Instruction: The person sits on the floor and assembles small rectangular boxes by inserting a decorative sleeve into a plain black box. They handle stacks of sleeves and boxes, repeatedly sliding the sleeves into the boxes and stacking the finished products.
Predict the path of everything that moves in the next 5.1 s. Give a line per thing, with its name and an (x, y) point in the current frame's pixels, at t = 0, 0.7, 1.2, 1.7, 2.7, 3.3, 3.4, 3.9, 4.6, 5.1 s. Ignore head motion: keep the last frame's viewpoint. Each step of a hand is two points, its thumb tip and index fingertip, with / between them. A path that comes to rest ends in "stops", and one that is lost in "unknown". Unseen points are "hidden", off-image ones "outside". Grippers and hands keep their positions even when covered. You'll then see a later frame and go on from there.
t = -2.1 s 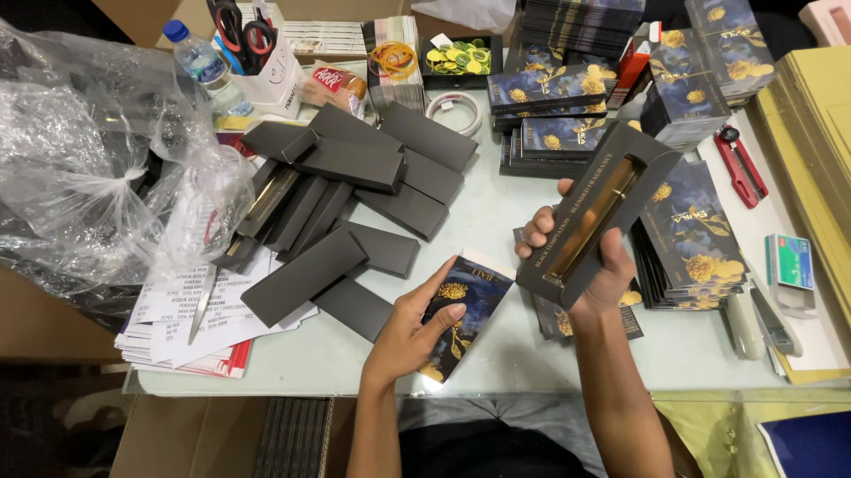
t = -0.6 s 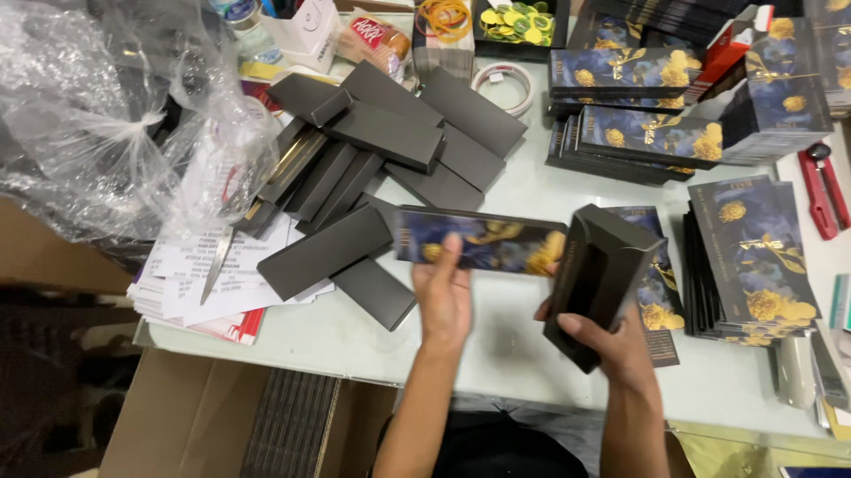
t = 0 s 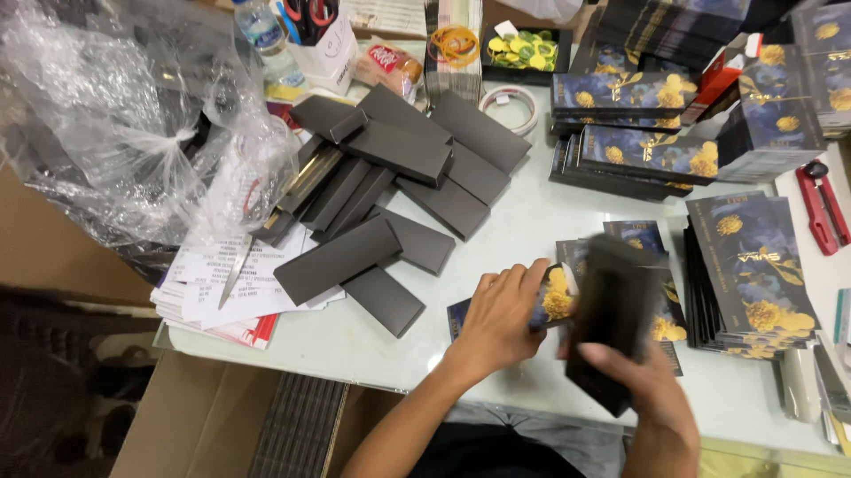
black fragrance box with gold window: (612, 323) (737, 328) (741, 346) (710, 319) (629, 354) hidden hidden hidden hidden hidden
blue sleeve with gold flowers: (512, 308) (538, 328) (541, 333) (530, 334) (559, 355) (523, 332) (527, 335) (575, 288) (547, 270) (547, 274)
plain black box: (328, 118) (328, 118) (328, 118) (328, 118) (328, 118) (328, 118) (328, 118) (328, 118) (356, 18) (349, 94)
left hand: (539, 333)/(545, 263) (569, 353)/(570, 290) (568, 360)/(569, 305) (557, 357)/(568, 303) (593, 371)/(591, 311) (591, 365)/(592, 311) (589, 363)/(590, 312) (504, 245)/(508, 163) (366, 50)/(361, 16) (303, 108)/(316, 95)
right hand: (589, 350)/(575, 315) (669, 327)/(697, 273) (673, 343)/(701, 288) (639, 328)/(662, 280) (688, 354)/(640, 353) (564, 330)/(563, 236) (565, 315)/(573, 222) (622, 284)/(639, 251) (600, 288)/(613, 263) (599, 293)/(608, 271)

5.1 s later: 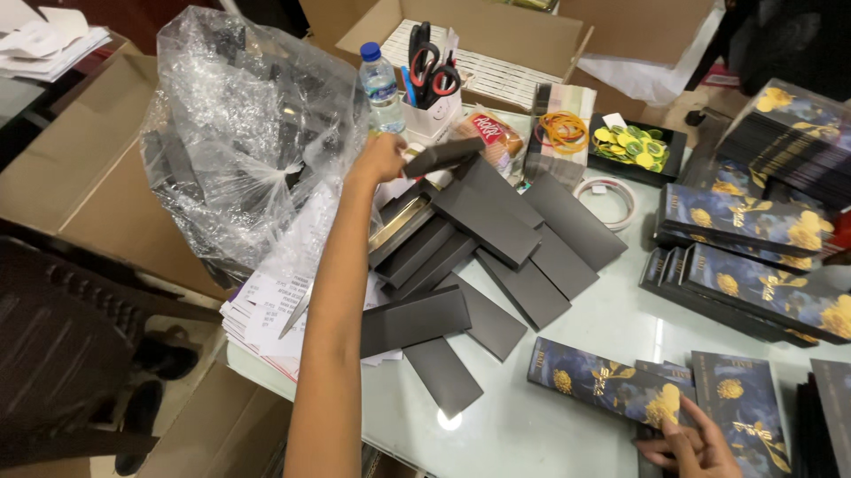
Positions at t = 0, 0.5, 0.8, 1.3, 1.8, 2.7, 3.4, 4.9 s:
plain black box: (440, 157) (438, 176) (462, 169) (430, 119) (450, 196) (433, 196) stops
small pink candy packet: hidden hidden hidden hidden hidden hidden (549, 195) (426, 288)
left hand: (395, 164)/(410, 152) (432, 163)/(405, 174) (466, 193)/(445, 166) (422, 164)/(428, 121) (494, 181)/(498, 162) (500, 182)/(496, 186) (528, 190)/(526, 180) (425, 305)/(418, 296)
right hand: (668, 424)/(681, 400) (667, 421)/(681, 403) (669, 417)/(684, 401) (667, 420)/(679, 399) (666, 418)/(679, 398) (665, 416)/(675, 397) (666, 422)/(676, 399) outside/(626, 465)

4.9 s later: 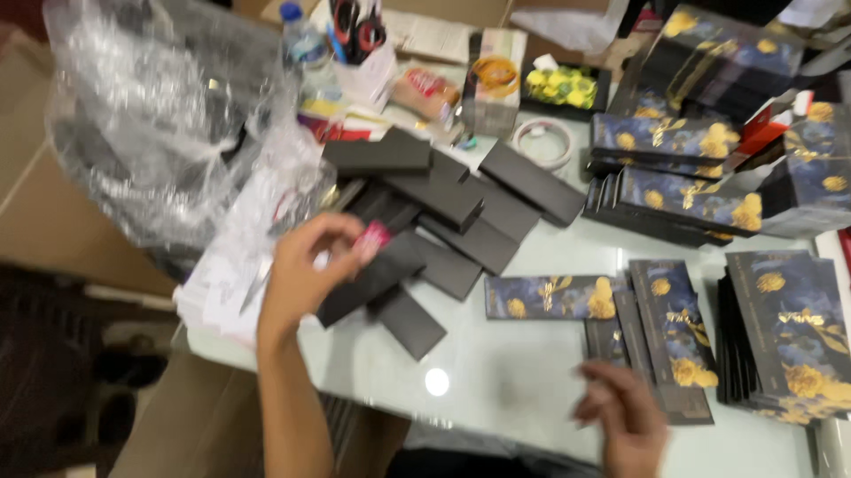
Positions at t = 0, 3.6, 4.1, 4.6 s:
small pink candy packet: (371, 240) hidden hidden (382, 422)

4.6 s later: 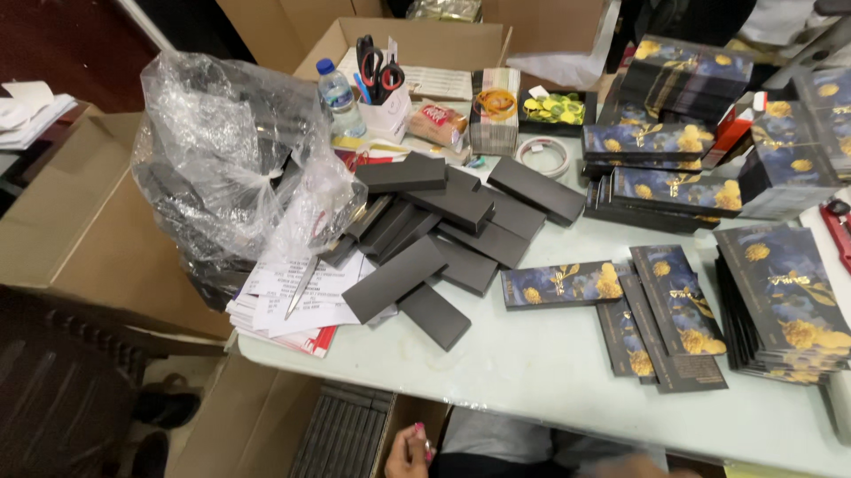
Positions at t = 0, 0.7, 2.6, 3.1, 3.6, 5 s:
small pink candy packet: (419, 437) (393, 461) hidden hidden hidden hidden
left hand: (420, 432)/(425, 429) (381, 430)/(391, 453) (342, 261)/(342, 242) (311, 249)/(281, 236) (400, 181)/(393, 166) (567, 321)/(543, 265)

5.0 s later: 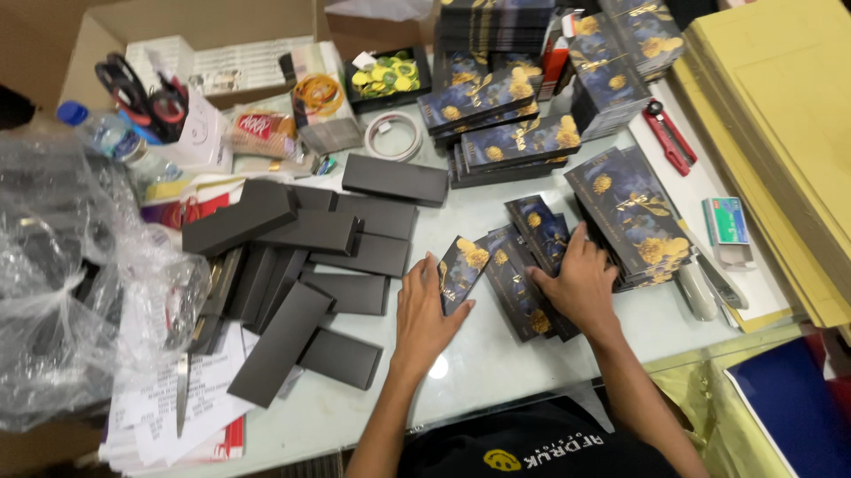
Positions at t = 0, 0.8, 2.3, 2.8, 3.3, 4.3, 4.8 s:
blue sleeve with gold flowers: (455, 281) (430, 297) stops
blue sleeve with gold flowers: (545, 242) (537, 237) (469, 278) (461, 319) (464, 290) (329, 311) (282, 379)
left hand: (472, 304)/(431, 254) (517, 287)/(510, 258) (447, 242)/(457, 266) (423, 255)/(455, 265) (459, 314)/(471, 274) (315, 281)/(316, 281) (248, 368)/(254, 358)
right hand: (527, 274)/(582, 227) (514, 266)/(557, 225) (503, 311)/(512, 321) (474, 288)/(472, 245) (496, 239)/(502, 242) (465, 261)/(457, 244) (391, 264)/(386, 236)

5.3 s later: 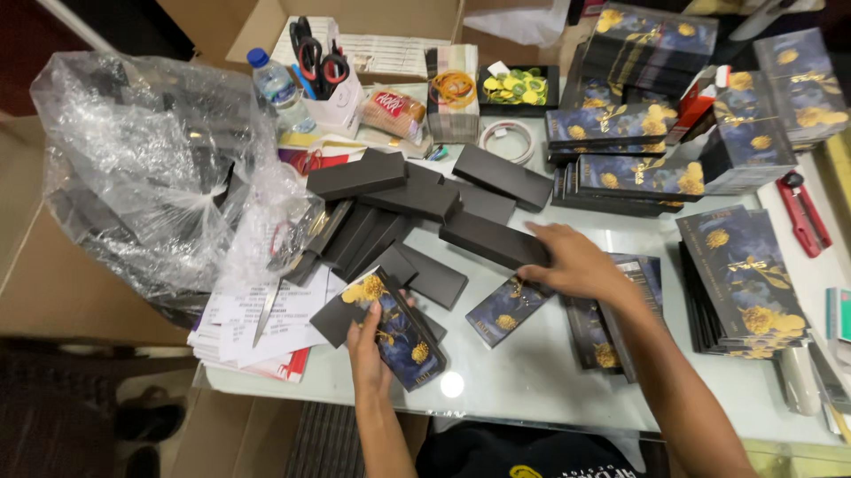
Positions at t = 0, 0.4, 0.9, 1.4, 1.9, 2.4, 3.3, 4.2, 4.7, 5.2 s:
blue sleeve with gold flowers: (394, 328) (500, 325) (530, 344) (524, 343) (541, 352) (540, 359) (568, 327) (571, 316) stops
black fragrance box with gold window: (496, 242) (623, 237) (634, 246) (667, 267) (695, 255) (679, 261) (747, 263) (764, 282) (784, 287) (772, 283)
left hand: (378, 305)/(384, 295) (521, 315)/(511, 284) (558, 343)/(555, 308) (551, 354)/(545, 305) (579, 370)/(585, 318) (577, 366)/(585, 314) (594, 356)/(568, 288) (600, 345)/(561, 287) (600, 353)/(566, 288) (597, 354)/(563, 288)
right hand: (521, 272)/(526, 226) (654, 308)/(591, 221) (620, 313)/(587, 213) (697, 266)/(652, 212) (727, 263)/(683, 194) (712, 274)/(649, 206) (717, 290)/(676, 238) (724, 307)/(698, 250) (725, 313)/(702, 252) (715, 308)/(689, 252)

